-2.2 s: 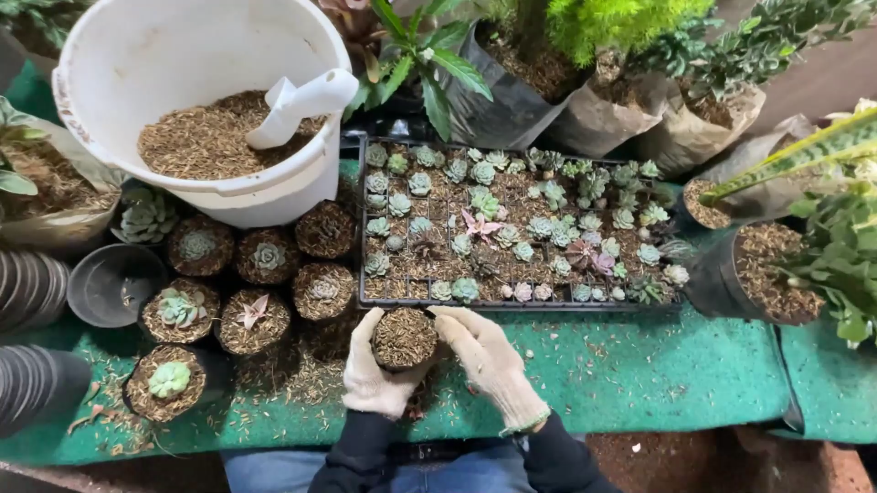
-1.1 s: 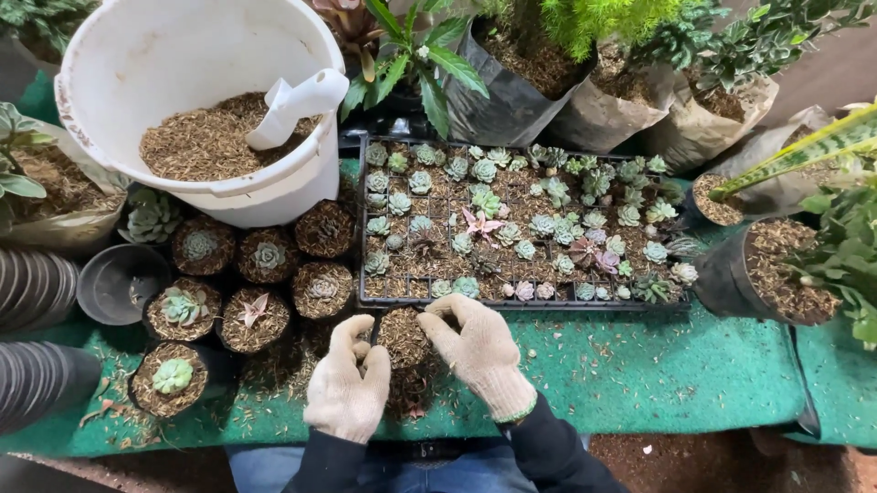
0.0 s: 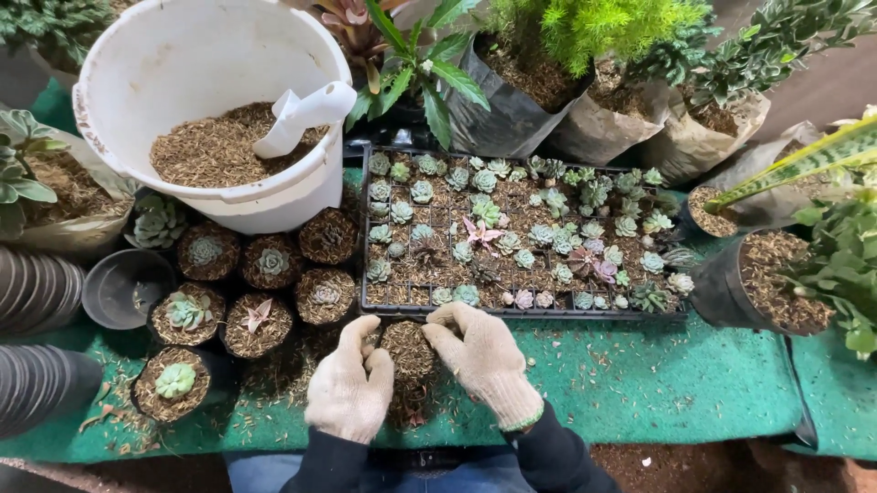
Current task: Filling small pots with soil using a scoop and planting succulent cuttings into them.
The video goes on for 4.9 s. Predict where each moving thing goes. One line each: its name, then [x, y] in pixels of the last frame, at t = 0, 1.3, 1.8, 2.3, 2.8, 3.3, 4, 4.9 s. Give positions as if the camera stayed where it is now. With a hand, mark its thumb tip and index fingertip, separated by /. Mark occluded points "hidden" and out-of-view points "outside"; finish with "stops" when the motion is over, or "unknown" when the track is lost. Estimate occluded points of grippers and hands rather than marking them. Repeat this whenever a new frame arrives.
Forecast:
left hand: [374, 354]/[371, 320] [373, 343]/[371, 317] [370, 344]/[371, 319] [410, 341]/[382, 323] [399, 345]/[384, 321] [402, 343]/[386, 320] [401, 347]/[391, 319] [390, 334]/[392, 319]
right hand: [428, 328]/[431, 325] [398, 350]/[412, 309] [407, 345]/[416, 310] [413, 341]/[415, 312] [413, 340]/[412, 313] [414, 342]/[413, 311] [418, 343]/[413, 314] [404, 386]/[408, 358]

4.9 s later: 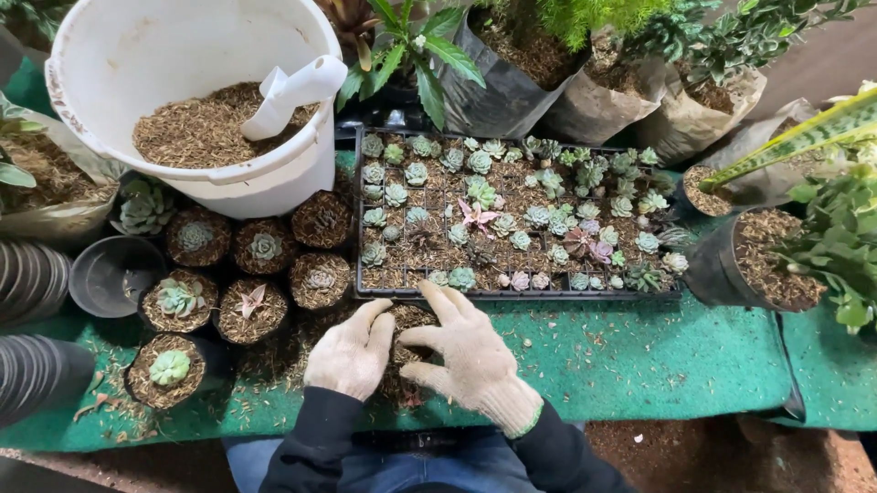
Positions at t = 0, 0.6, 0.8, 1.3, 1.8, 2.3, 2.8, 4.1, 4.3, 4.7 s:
left hand: [386, 317]/[388, 302] [399, 319]/[388, 304] [396, 319]/[387, 301] [393, 317]/[387, 302] [394, 319]/[387, 305] [395, 316]/[388, 304] [394, 319]/[386, 303] [397, 326]/[387, 303] [399, 324]/[388, 303] [407, 326]/[389, 299]
right hand: [402, 368]/[404, 341] [407, 371]/[415, 337] [413, 371]/[412, 331] [421, 369]/[408, 330] [420, 369]/[408, 330] [421, 367]/[411, 330] [415, 370]/[408, 330] [411, 367]/[411, 337] [412, 367]/[408, 330] [425, 372]/[414, 330]

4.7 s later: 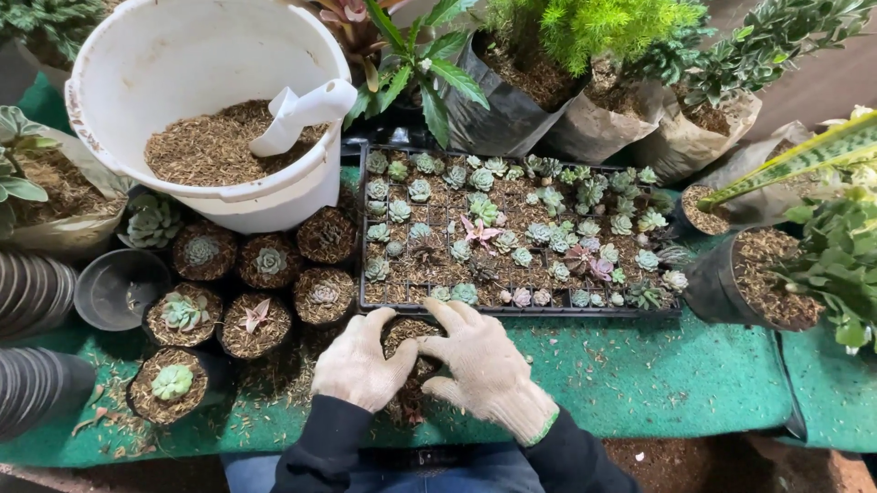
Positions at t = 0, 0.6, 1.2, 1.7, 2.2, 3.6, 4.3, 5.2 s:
blue-green rosette succulent cutting: [465, 293] [465, 293] [460, 294] [459, 295] [473, 297] [408, 348] stops
left hand: [411, 341]/[393, 314] [402, 342]/[391, 319] [411, 337]/[393, 316] [406, 340]/[394, 317] [386, 345]/[373, 322] [391, 361]/[371, 325] [387, 347]/[380, 318] [396, 355]/[382, 320]
right hand: [427, 387]/[417, 345] [424, 387]/[412, 344] [461, 312]/[464, 279] [463, 310]/[462, 282] [474, 313]/[471, 281] [429, 344]/[419, 322] [412, 357]/[413, 339] [410, 360]/[412, 324]

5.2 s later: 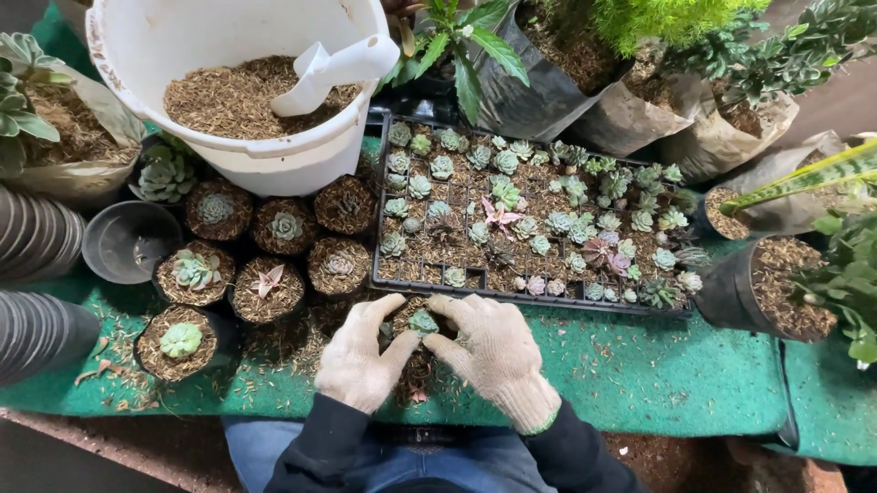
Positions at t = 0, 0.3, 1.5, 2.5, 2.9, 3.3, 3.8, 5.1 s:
left hand: [412, 333]/[399, 297] [413, 332]/[400, 298] [422, 333]/[400, 298] [417, 332]/[401, 301] [417, 332]/[401, 300] [416, 333]/[401, 300] [415, 332]/[398, 300] [394, 333]/[387, 362]
right hand: [426, 339]/[430, 303] [425, 341]/[423, 310] [431, 337]/[434, 314] [455, 321]/[427, 303] [451, 326]/[438, 307] [451, 332]/[441, 309] [448, 354]/[448, 320] [412, 380]/[408, 339]

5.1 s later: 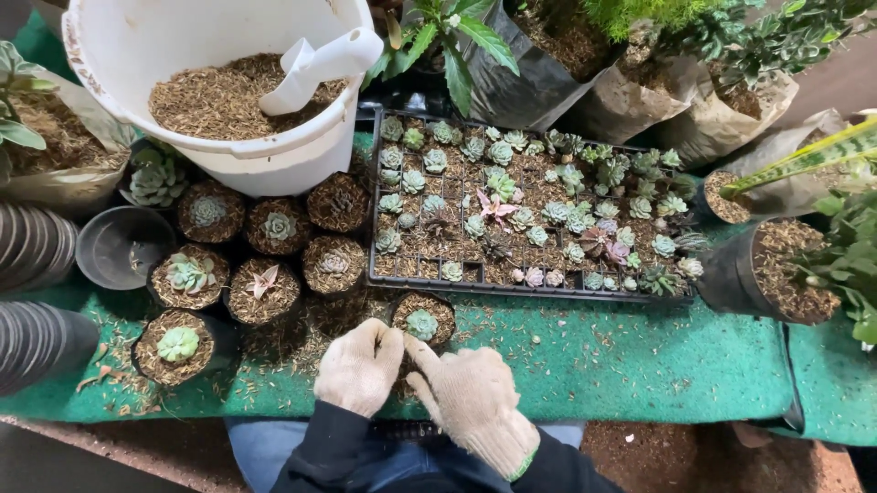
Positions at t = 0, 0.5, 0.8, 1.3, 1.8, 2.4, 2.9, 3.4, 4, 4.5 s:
left hand: [391, 330]/[385, 359] [394, 313]/[385, 341] [392, 313]/[380, 337] [399, 341]/[397, 354] [431, 363]/[423, 364] [403, 308]/[393, 302] [398, 304]/[397, 305] [408, 304]/[400, 310] stops
right hand: [410, 376]/[406, 335] [399, 386]/[398, 326] [399, 383]/[399, 327] [440, 372]/[438, 346] [435, 374]/[438, 350] [475, 317]/[424, 293] [438, 303]/[424, 302] [472, 314]/[429, 294] [461, 332]/[444, 307] [474, 351]/[448, 319]

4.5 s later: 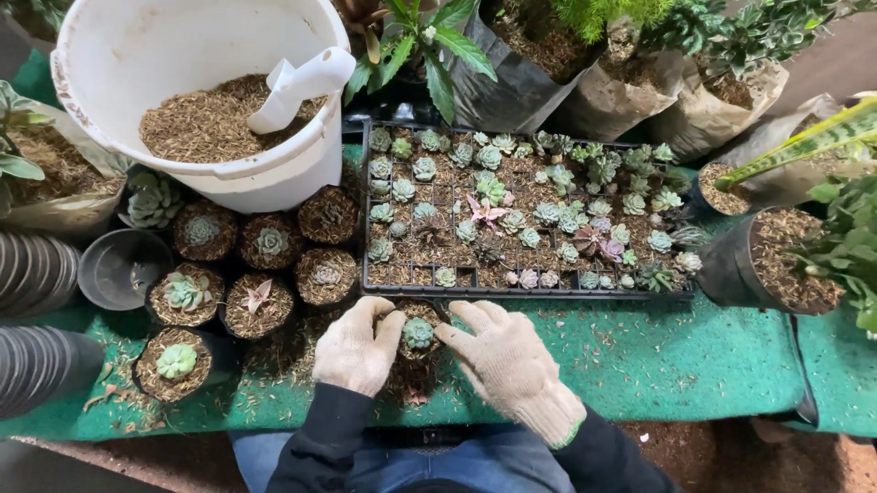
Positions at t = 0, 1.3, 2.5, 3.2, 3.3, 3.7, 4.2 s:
left hand: [398, 314]/[392, 312] [404, 362]/[391, 373] [401, 362]/[401, 363] [400, 358]/[392, 366] [401, 357]/[393, 365] [413, 343]/[404, 330] [414, 376]/[361, 314]
right hand: [465, 356]/[437, 326] [418, 386]/[410, 355] [421, 388]/[414, 358] [425, 378]/[423, 362] [431, 369]/[432, 354] [439, 362]/[439, 342] [451, 326]/[449, 305]

